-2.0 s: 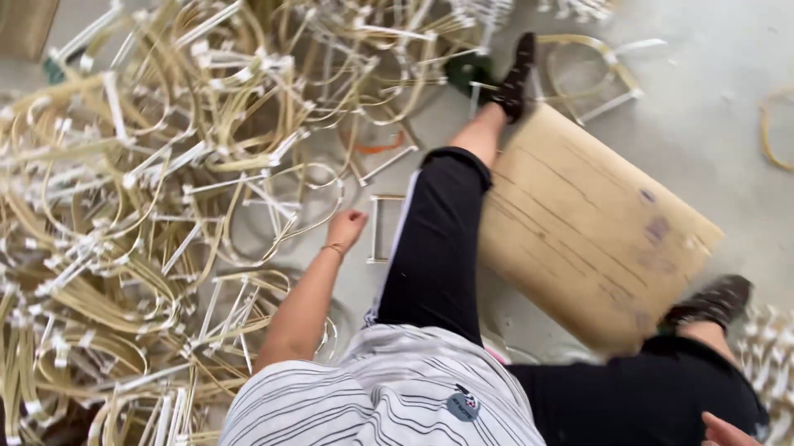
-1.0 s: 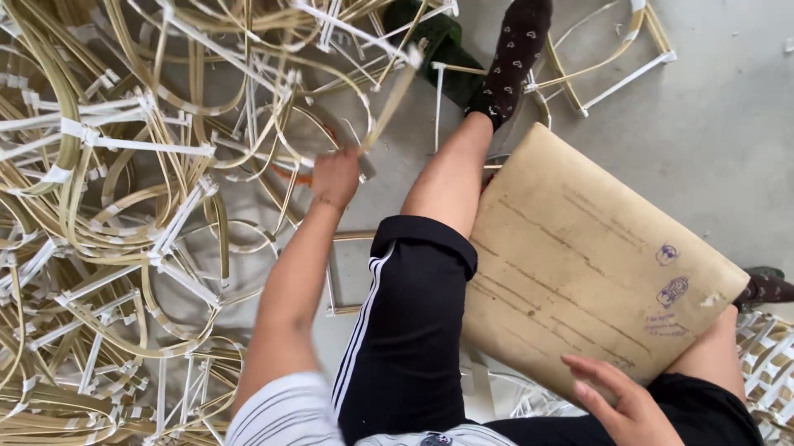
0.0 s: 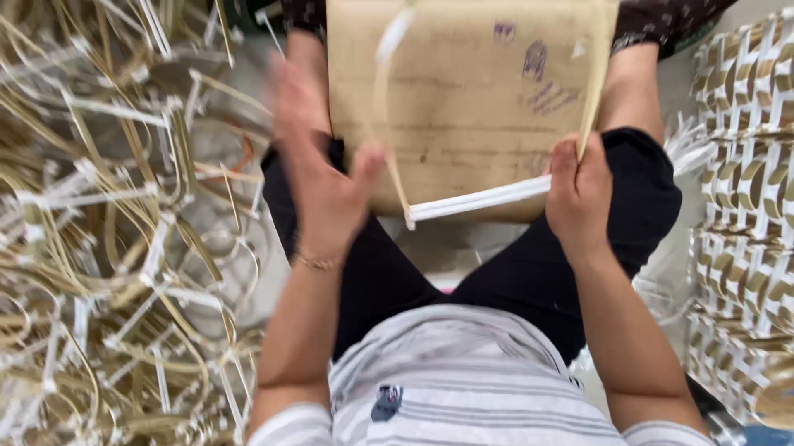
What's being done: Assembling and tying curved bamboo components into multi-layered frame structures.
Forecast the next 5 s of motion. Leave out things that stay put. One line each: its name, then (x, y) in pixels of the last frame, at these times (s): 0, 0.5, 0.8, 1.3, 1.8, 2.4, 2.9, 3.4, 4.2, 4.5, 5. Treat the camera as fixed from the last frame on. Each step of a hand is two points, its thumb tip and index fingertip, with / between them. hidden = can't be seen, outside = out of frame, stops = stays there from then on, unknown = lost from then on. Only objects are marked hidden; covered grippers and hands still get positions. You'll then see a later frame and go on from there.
bamboo arch with white crossbar: (490, 99) (477, 148) (476, 150) (462, 130) stops
bamboo arch with white crossbar: hidden hidden hidden (187, 117) (194, 143) (410, 108) (554, 111) (596, 179) (553, 94) (506, 135) (466, 147)
left hand: (406, 160)/(357, 99) (400, 178)/(412, 181) (428, 187)/(412, 163) (244, 165)/(236, 162) (256, 191)/(256, 188) (375, 234)/(391, 203) (423, 236)/(415, 221) (399, 226)/(396, 225) (450, 159)/(433, 117) (425, 153)/(416, 126) (407, 159)/(396, 127)
right hand: (552, 147)/(548, 155) (547, 198)/(553, 167) (525, 199)/(537, 171) (506, 172)/(522, 140) (463, 162)/(464, 141) (514, 105)/(473, 117) (650, 130)/(611, 144) (543, 249)/(545, 241) (570, 192)/(547, 191) (549, 157)/(583, 119) (501, 170)/(523, 133)

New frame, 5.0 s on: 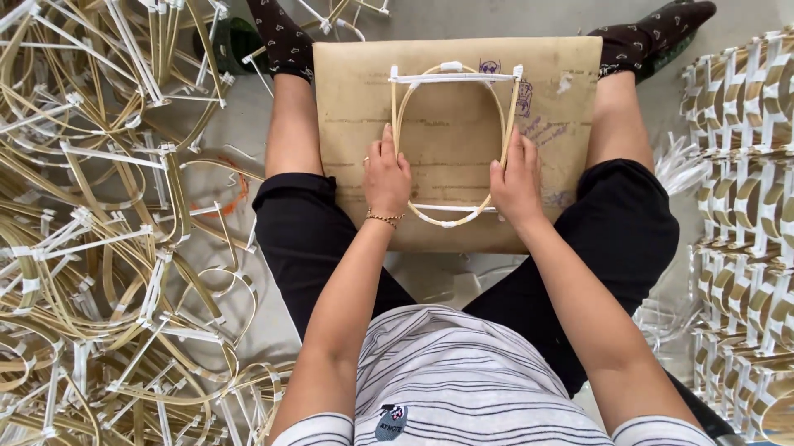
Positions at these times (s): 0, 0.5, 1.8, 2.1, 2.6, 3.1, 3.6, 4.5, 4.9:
bamboo arch with white crossbar: (454, 144) (447, 146) (453, 125) stops
bamboo arch with white crossbar: (223, 204) (223, 204) (225, 158) (375, 169) (458, 137) (451, 139) (455, 125) stops
bamboo arch with white crossbar: hidden hidden hidden hidden hidden hidden hidden (367, 226) (489, 253)
left hand: (401, 156)/(387, 124) (401, 161)/(386, 131) (287, 223)/(290, 208) (380, 257)/(362, 215) (387, 179)/(379, 151) (395, 166)/(382, 135) (250, 134)/(216, 119) (368, 321)/(363, 310) (410, 277)/(400, 276)
right hand: (497, 164)/(518, 124) (497, 166)/(517, 126) (430, 165)/(411, 155) (447, 186)/(435, 176) (508, 179)/(537, 134) (502, 165)/(524, 127) (545, 160)/(574, 122) (493, 186)/(441, 196) (569, 259)/(553, 242)

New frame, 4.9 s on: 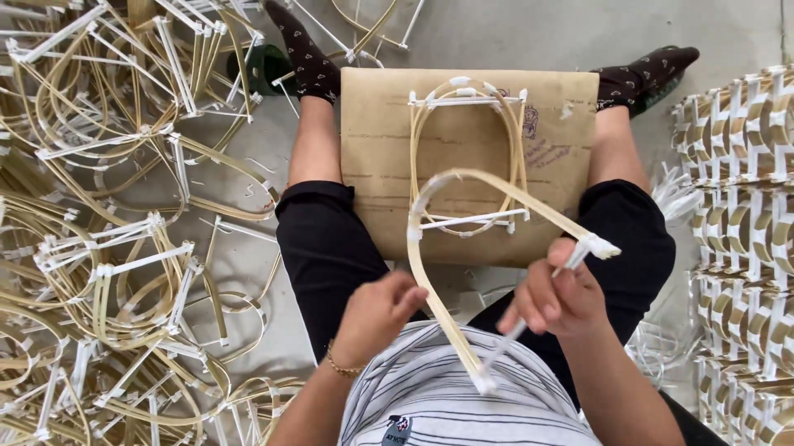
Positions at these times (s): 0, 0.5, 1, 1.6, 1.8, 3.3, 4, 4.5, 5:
bamboo arch with white crossbar: (496, 266) (444, 228) (438, 226) (454, 169) (456, 168) (467, 154) (466, 160) stops
bamboo arch with white crossbar: (242, 266) (242, 266) (242, 266) (242, 266) (242, 266) (242, 266) (242, 266) (236, 242) (254, 268)
left hand: (421, 288)/(411, 288) (372, 264)/(398, 254) (388, 233)/(394, 224) (399, 179)/(404, 172) (402, 177)/(409, 170) (415, 168)/(395, 144) (269, 203)/(246, 194) (286, 240)/(279, 238) (355, 306)/(346, 296)
right hand: (569, 271)/(555, 255) (524, 305)/(507, 228) (528, 260)/(531, 221) (512, 202)/(517, 178) (511, 200)/(517, 177) (510, 181)/(531, 147) (541, 198)/(565, 163) (502, 232)/(516, 191) (393, 280)/(382, 246)

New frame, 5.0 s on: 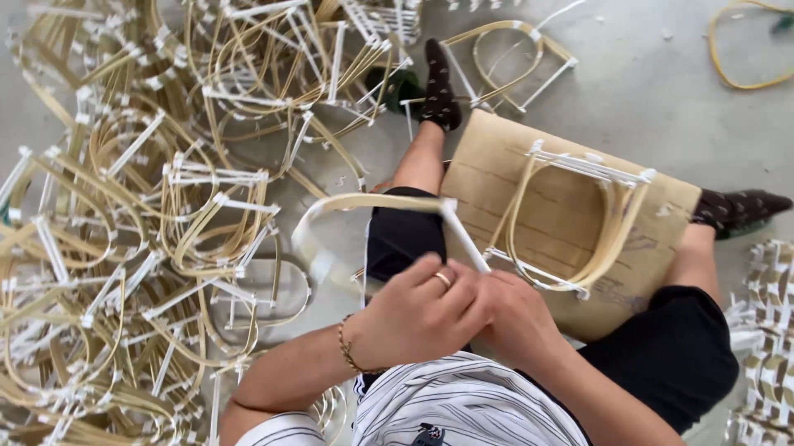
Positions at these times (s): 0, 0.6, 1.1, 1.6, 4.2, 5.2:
bamboo arch with white crossbar: (382, 248) (564, 236) (577, 230) (567, 214) (587, 179) (587, 179)
left hand: (462, 311)/(456, 299) (484, 257)/(467, 224) (481, 247)/(471, 219) (485, 225)/(480, 195) (257, 251)/(221, 235) (267, 420)/(260, 418)
right hand: (473, 303)/(473, 267) (570, 306)/(593, 274) (594, 305)/(609, 276) (578, 276)/(594, 252) unknown

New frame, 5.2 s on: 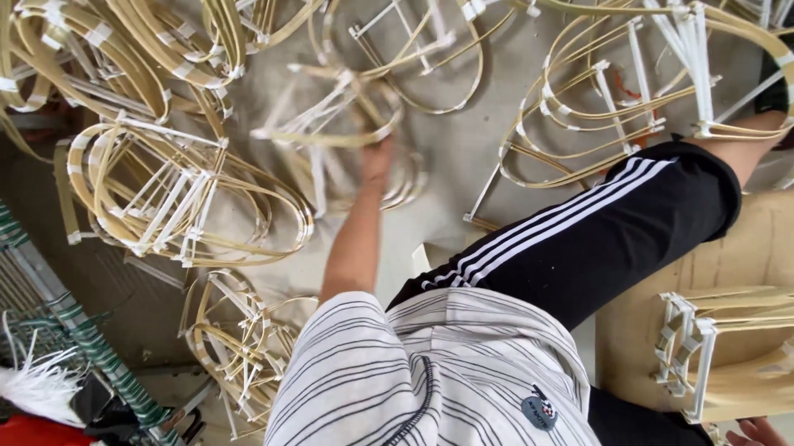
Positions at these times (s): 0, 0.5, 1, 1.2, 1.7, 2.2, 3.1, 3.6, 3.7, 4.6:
cluster of bamboo arches: (337, 130) (679, 43) (679, 43) (679, 43) hidden hidden hidden hidden hidden hidden
small bundle of bamboo arches: (242, 211) (242, 211) (289, 182) (412, 121) hidden outside outside stops
left hand: (388, 128)/(375, 119) (479, 157)/(473, 155) (310, 156)/(270, 182) (424, 84)/(396, 73) outside outside outside outside outside outside

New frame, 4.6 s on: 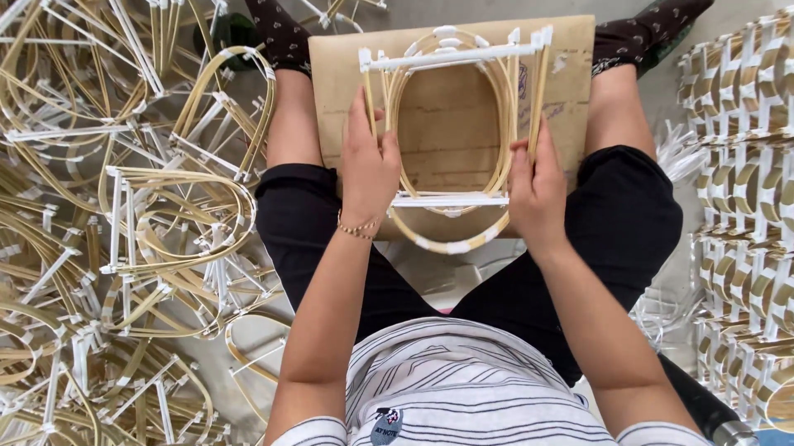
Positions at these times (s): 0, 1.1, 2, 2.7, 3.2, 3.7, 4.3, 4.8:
small bundle of bamboo arches: (176, 221) (153, 191) (214, 187) (261, 198) (237, 159) (223, 156) (20, 171) (220, 137)
bamboo arch with white crossbar: (455, 142) (459, 98) stops
bamboo arch with white crossbar: hidden hidden hidden hidden hidden hidden (525, 46) (460, 99)
left hand: (388, 133)/(357, 88) (250, 195)/(229, 188) (223, 232)/(225, 212) (360, 258)/(341, 208) (348, 250)/(336, 226) (344, 281)/(309, 219) (86, 297)/(35, 274) (254, 204)/(232, 181)
right hand: (518, 156)/(541, 114) (553, 165)/(585, 120) (308, 287)/(282, 246) (316, 203)/(317, 160) (338, 235)/(325, 207) (329, 271)/(310, 192) (612, 112)/(597, 110) (524, 140)/(529, 115)

